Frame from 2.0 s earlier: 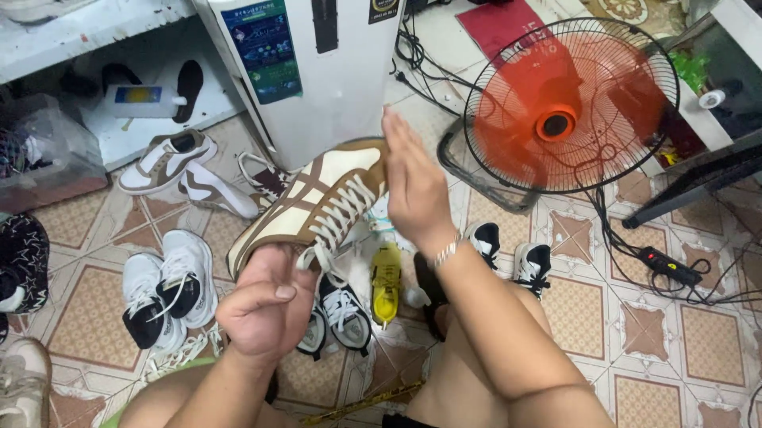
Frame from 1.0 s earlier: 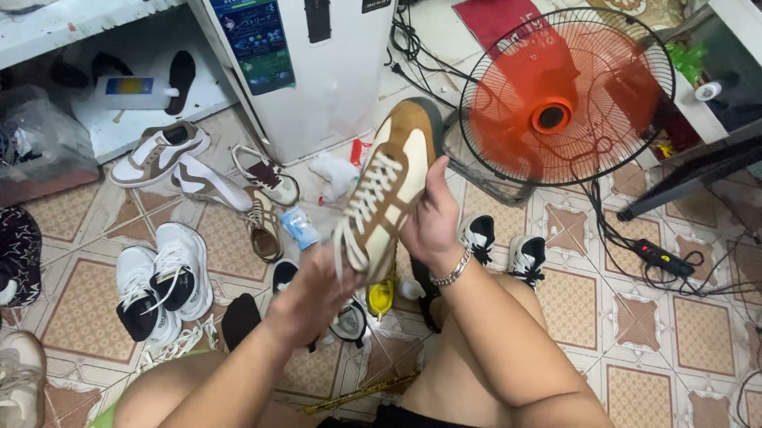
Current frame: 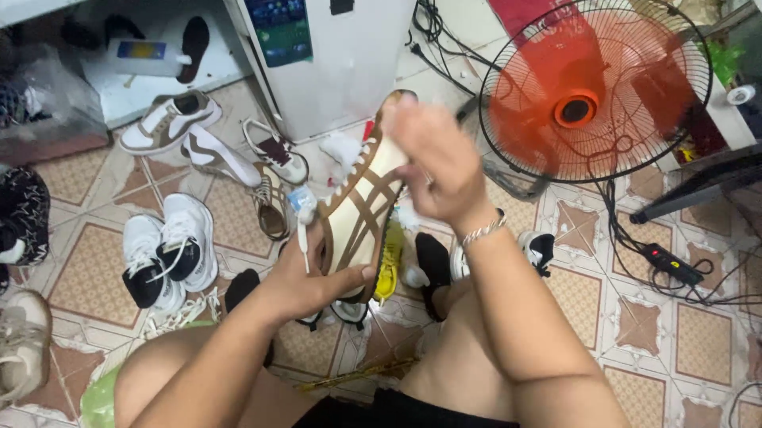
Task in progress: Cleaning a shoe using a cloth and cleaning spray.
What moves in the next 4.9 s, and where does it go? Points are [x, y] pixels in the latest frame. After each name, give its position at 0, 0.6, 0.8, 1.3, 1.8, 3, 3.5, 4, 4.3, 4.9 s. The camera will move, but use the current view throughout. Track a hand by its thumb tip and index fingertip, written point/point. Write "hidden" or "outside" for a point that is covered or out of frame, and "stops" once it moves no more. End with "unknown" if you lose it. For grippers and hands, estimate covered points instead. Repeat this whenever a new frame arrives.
cream and brown striped sneaker: [361, 204] [342, 175] [353, 204] [339, 175] [325, 159] [267, 148] [316, 165] [325, 130] [357, 183] [389, 182]
left hand: [369, 274]/[359, 219] [343, 268]/[337, 213] [359, 273]/[346, 204] [213, 229]/[339, 230] [207, 222]/[329, 176] [241, 228]/[302, 161] [317, 239]/[353, 173] [301, 253]/[328, 177] [403, 319]/[373, 223] [410, 303]/[385, 245]
right hand: [406, 166]/[380, 148] [383, 205]/[386, 161] [379, 186]/[380, 120] [324, 275]/[322, 254] [336, 270]/[312, 261] [300, 233]/[296, 174] [320, 193]/[333, 135] [307, 236]/[336, 163] [387, 151]/[409, 88] [396, 165]/[405, 96]

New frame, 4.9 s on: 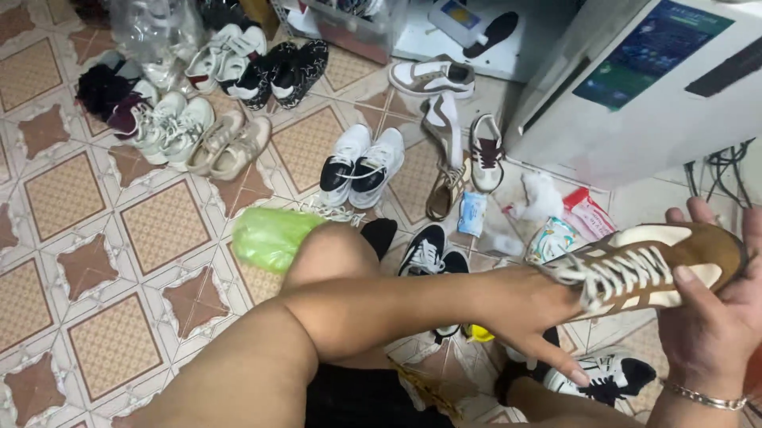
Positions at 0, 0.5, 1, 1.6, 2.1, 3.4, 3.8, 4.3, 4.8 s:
cream and brown striped sneaker: [643, 269] [644, 252] [622, 243] [586, 254] [570, 242] [580, 235] [567, 233] [555, 242] [558, 249]
left hand: [571, 382]/[570, 311] [588, 362]/[550, 306] [576, 316]/[577, 288] [523, 293]/[526, 293] [519, 273]/[523, 277] [585, 278]/[602, 247] [573, 275]/[571, 286] [564, 286]/[549, 308] [589, 290]/[588, 282]
right hand: [674, 262]/[744, 211] [743, 255]/[696, 215] [724, 240]/[706, 211] [702, 257]/[724, 260] [720, 263]/[678, 270] [702, 269]/[673, 253] [656, 251]/[689, 236] [674, 250]/[667, 247] [688, 247]/[653, 250]

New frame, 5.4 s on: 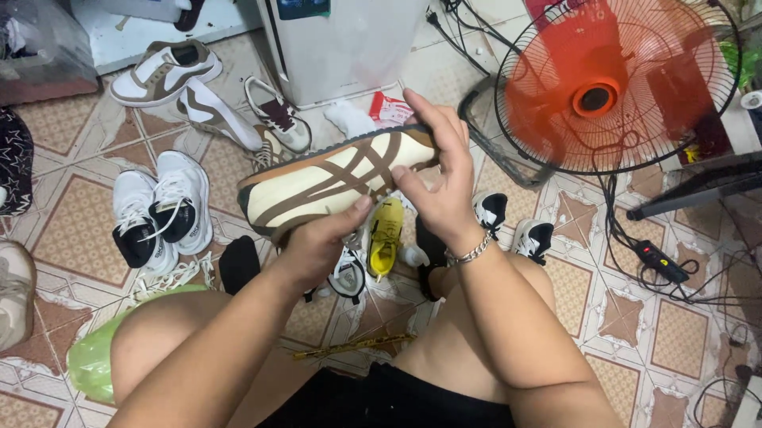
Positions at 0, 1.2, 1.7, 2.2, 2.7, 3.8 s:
cream and brown striped sneaker: [339, 181] [338, 181] [346, 137] [381, 131] [397, 131] [316, 149]
left hand: [362, 199]/[383, 180] [371, 200]/[366, 186] [296, 134]/[325, 127] [370, 193]/[373, 167] [400, 210]/[401, 188] [294, 150]/[312, 136]
right hand: [393, 171]/[411, 101] [432, 124]/[408, 124] [383, 137]/[373, 123] [416, 121]/[404, 120] [439, 120]/[421, 105] [394, 185]/[396, 183]

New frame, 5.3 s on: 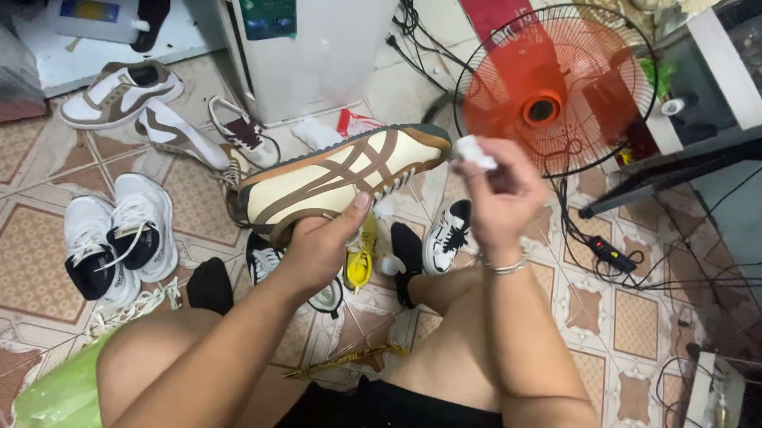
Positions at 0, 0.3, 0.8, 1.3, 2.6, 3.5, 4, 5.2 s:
cream and brown striped sneaker: [339, 178] [340, 183] [338, 182] [355, 172] [341, 188] [340, 190] [342, 184] [346, 169]
small white cleaning wipe: [474, 152] [418, 155] [423, 177] [471, 143] [410, 180] [404, 186] [441, 156] [469, 132]
left hand: [361, 199]/[378, 191] [365, 205]/[380, 199] [361, 203]/[375, 207] [349, 200]/[358, 183] [363, 215]/[376, 202] [359, 210]/[374, 200] [352, 209]/[365, 199] [320, 176]/[340, 161]
right hand: [466, 161]/[475, 143] [415, 156]/[421, 147] [408, 171]/[412, 166] [474, 140]/[467, 139] [410, 169]/[413, 167] [399, 174]/[407, 170] [439, 146]/[441, 144] [466, 133]/[472, 127]

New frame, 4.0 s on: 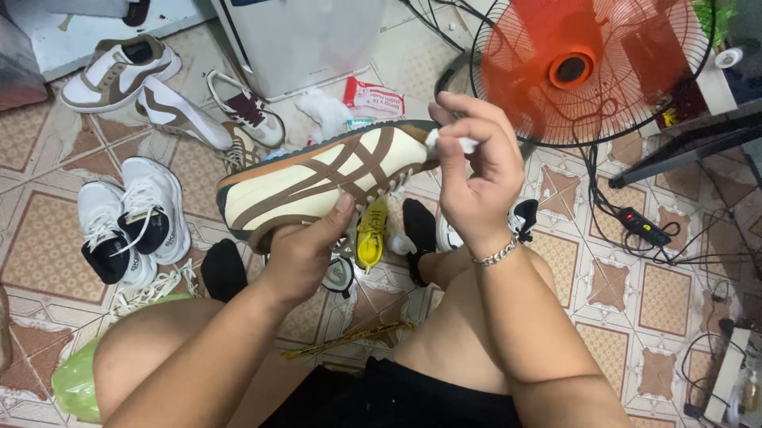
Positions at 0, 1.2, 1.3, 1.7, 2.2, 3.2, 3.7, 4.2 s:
cream and brown striped sneaker: [327, 182] [331, 168] [333, 167] [348, 176] [336, 183] [436, 139] [442, 168] [403, 160]
small white cleaning wipe: [446, 143] [480, 111] [475, 110] [415, 127] [473, 94] [409, 177] [397, 193] [397, 193]
left hand: [345, 204]/[362, 190] [308, 169]/[333, 149] [307, 168]/[333, 149] [322, 179]/[347, 161] [340, 205]/[350, 187] [288, 143]/[303, 126] [302, 150]/[314, 144] [4, 114]/[18, 98]
right hand: [442, 134]/[444, 131] [476, 115]/[483, 107] [470, 118]/[477, 104] [421, 133]/[428, 121] [478, 94]/[480, 90] [458, 165]/[451, 164] [434, 207]/[441, 204] [406, 191]/[405, 190]

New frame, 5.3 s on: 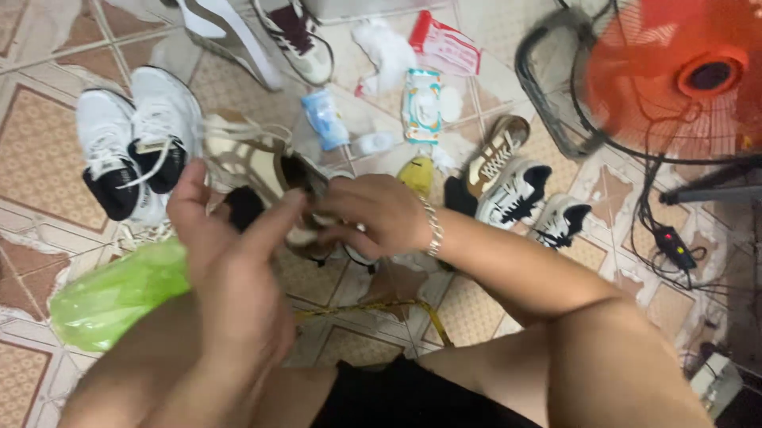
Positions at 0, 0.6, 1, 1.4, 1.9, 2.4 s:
cream and brown striped sneaker: [268, 176] [343, 106] [384, 93] [495, 107] [559, 200] [573, 199]
small white cleaning wipe: [444, 158] [422, 153] [460, 137] [515, 113] [634, 61] [641, 74]
left hand: [289, 198]/[214, 150] [331, 127]/[290, 64] [360, 144]/[338, 78] [434, 210]/[427, 100] [496, 218]/[496, 173] [495, 219]/[492, 216]
right hand: [325, 227]/[319, 202] [433, 153]/[433, 152] [351, 176]/[336, 161] [429, 188]/[416, 163] [761, 117]/[717, 103] outside/[758, 120]

